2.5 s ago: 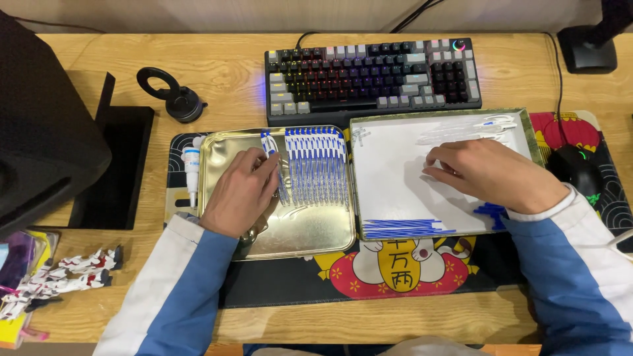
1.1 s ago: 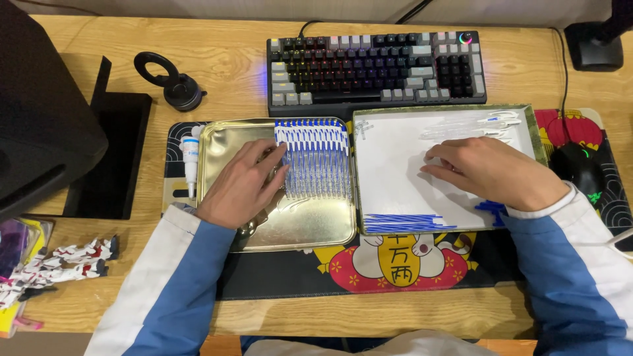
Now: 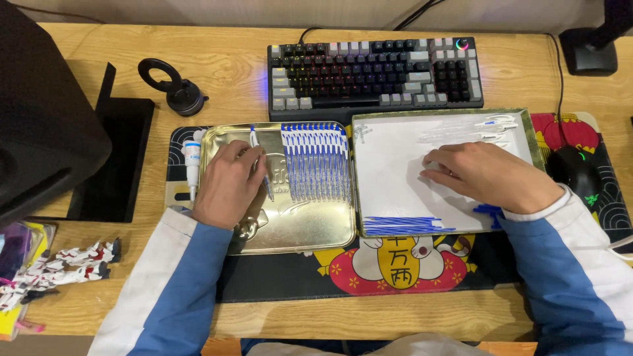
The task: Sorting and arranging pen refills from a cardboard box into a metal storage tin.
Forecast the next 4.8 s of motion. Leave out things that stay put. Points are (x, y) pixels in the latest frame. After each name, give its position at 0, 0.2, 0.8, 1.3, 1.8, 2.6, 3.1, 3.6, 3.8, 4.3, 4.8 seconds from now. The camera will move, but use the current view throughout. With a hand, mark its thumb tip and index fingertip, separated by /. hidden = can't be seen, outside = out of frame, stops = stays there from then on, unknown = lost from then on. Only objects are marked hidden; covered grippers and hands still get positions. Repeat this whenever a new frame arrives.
clear pen barrel with white clip: (261, 163) (254, 163) (231, 152) (279, 158) (325, 184) (330, 183) (326, 180) (325, 178) stops
left hand: (261, 159)/(261, 153) (253, 158)/(252, 149) (230, 158)/(229, 137) (282, 163)/(286, 145) (326, 192)/(336, 169) (321, 194)/(334, 174) (322, 194)/(327, 159) (319, 194)/(327, 163) (320, 193)/(330, 164) (318, 197)/(333, 165) (314, 196)/(333, 166)
right hand: (425, 177)/(428, 168) (424, 177)/(427, 169) (424, 177)/(425, 165) (384, 195)/(382, 182) (330, 235)/(341, 233) (335, 228)/(345, 226) (332, 223)/(334, 215) (334, 226)/(337, 220) (331, 226)/(336, 221) (329, 226)/(331, 220) (327, 227)/(339, 232)

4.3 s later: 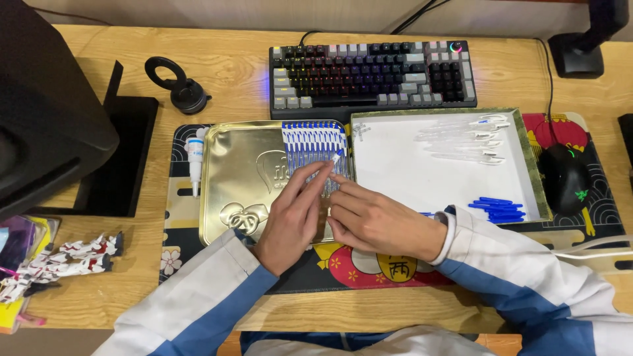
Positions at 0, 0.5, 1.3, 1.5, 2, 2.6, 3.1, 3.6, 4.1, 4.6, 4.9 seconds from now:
clear pen barrel with white clip: (327, 173) (329, 172) (347, 187) (343, 185) (352, 196) (358, 200) (359, 197) (360, 197) (359, 199) (360, 197) (366, 200)
blue pen plunger: hidden hidden (371, 178) (380, 173) (391, 185) (392, 198) (472, 183) (496, 200) (501, 207) (502, 205) hidden
left hand: (318, 194)/(334, 162) (315, 193)/(333, 163) (332, 207)/(351, 185) (325, 200)/(342, 178) (333, 211)/(353, 185) (336, 211)/(357, 193) (335, 212)/(355, 190) (336, 214)/(357, 192) (333, 211)/(355, 191) (336, 211)/(356, 191) (329, 205)/(365, 193)
right hand: (329, 223)/(331, 217) (327, 223)/(339, 228) (380, 180)/(367, 178) (398, 170)/(386, 169) (420, 194)/(400, 184) (405, 201)/(406, 212) (478, 194)/(470, 185) (496, 213)/(490, 199) (492, 214)/(490, 207) (497, 210)/(498, 202) (433, 204)/(424, 173)

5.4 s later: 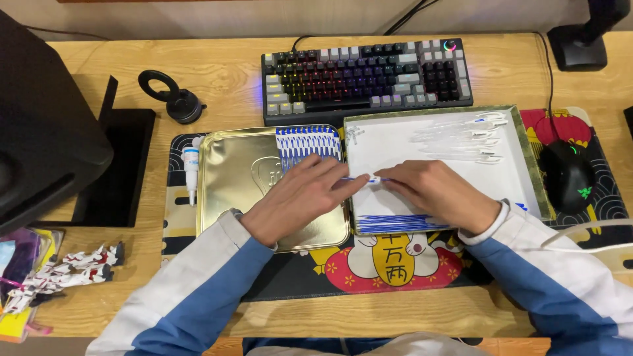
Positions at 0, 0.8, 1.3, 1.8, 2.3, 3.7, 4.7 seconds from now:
clear pen barrel with white clip: (354, 180) (329, 139) (328, 137) (330, 140) (329, 141) (475, 119) (451, 127)
thin blue ink refill: hidden (392, 140) (391, 208) stops
small metal spring: hidden hidden (379, 138) (375, 138) (368, 128) hidden hidden
left hand: (335, 184)/(362, 181) (314, 153)/(338, 140) (299, 153)/(333, 127) (309, 151)/(335, 139) (310, 153)/(335, 140) (341, 169)/(360, 157) (345, 168)/(354, 166)
right hand: (384, 186)/(376, 178) (427, 154)/(421, 149) (416, 207)/(409, 187) (377, 165)/(373, 147) (377, 159)/(372, 139) (495, 127)/(497, 117) (460, 147)/(462, 134)

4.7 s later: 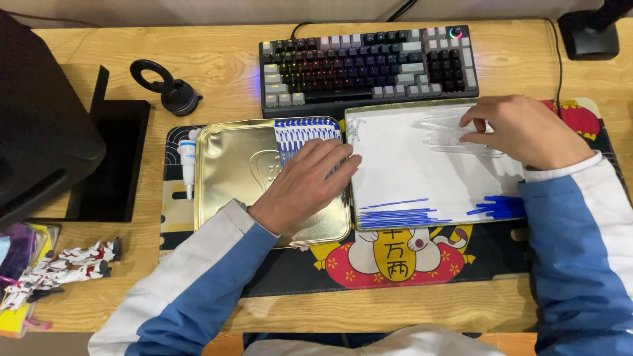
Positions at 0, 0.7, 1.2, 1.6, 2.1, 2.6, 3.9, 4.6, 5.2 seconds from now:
clear pen barrel with white clip: (455, 120) (463, 118) (471, 109) stops
clear pen barrel with white clip: (279, 143) (279, 143) (279, 143) (279, 143) (276, 157) (270, 152) (320, 173) (324, 180) (328, 187)
left hand: (345, 163)/(354, 161) (339, 162)/(357, 155) (284, 159)/(281, 141) (285, 162)/(277, 149) (281, 162)/(274, 151) (275, 164)/(267, 150) (316, 189)/(329, 161) (323, 197)/(331, 167) (321, 189)/(337, 176)
right hand: (465, 140)/(466, 127) (501, 133)/(497, 133) (411, 150)/(417, 147) (379, 165)/(382, 167) (374, 168)/(376, 169) (372, 170)/(373, 169) (327, 217)/(338, 218) (333, 210)/(347, 223) (370, 174)/(373, 177)

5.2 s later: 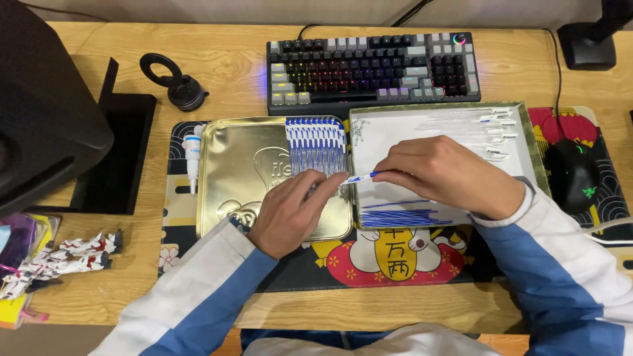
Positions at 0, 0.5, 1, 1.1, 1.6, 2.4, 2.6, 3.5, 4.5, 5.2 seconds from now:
clear pen barrel with white clip: (338, 183) (331, 179) (337, 183) (338, 183) (347, 180) (356, 158) (348, 144) (326, 123) (327, 125) (357, 145)
blue pen plunger: (376, 175) (412, 146) (497, 191) (513, 199) (509, 186) stops
thin blue ink refill: hidden hidden hidden hidden hidden hidden (394, 146) (396, 149) (398, 192) (398, 192)
left hand: (327, 188)/(344, 175) (315, 187)/(334, 170) (326, 191)/(340, 172) (326, 191)/(340, 173) (324, 183)/(352, 169) (347, 160)/(367, 157) (335, 151)/(357, 146) (315, 135)/(332, 120) (315, 138)/(335, 122) (338, 157)/(367, 141)
right hand: (377, 173)/(380, 176) (427, 155)/(426, 141) (515, 198)/(502, 185) (527, 201)/(515, 193) (461, 185)/(452, 163) (390, 168)/(386, 162) (408, 154)/(407, 151) (428, 163)/(425, 159) (377, 168)/(371, 140) (380, 151)/(374, 144)

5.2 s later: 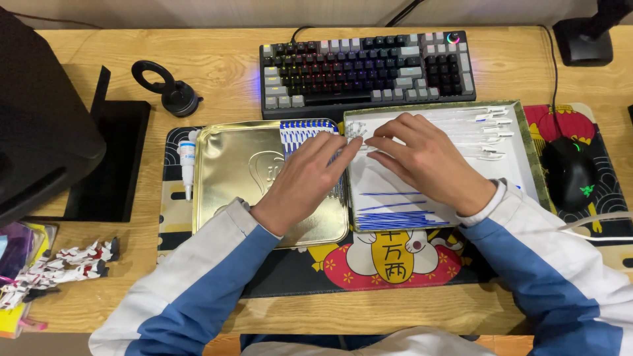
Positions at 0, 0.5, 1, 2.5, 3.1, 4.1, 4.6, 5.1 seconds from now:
clear pen barrel with white clip: (351, 147) (473, 116) (468, 121) stops
clear pen barrel with white clip: (285, 141) (285, 141) (285, 141) (285, 141) (285, 141) (274, 152) (265, 153) (250, 155)
left hand: (333, 160)/(361, 143) (396, 243)/(379, 227) (389, 240)/(375, 238) (276, 155)/(278, 146) (283, 166)/(282, 156) (283, 169)/(280, 152) (268, 168)/(265, 156) (258, 169)/(252, 145)
right hand: (375, 153)/(370, 146) (485, 123)/(484, 111) (498, 131)/(503, 128) (363, 178)/(370, 179) (355, 181)/(366, 184) stops

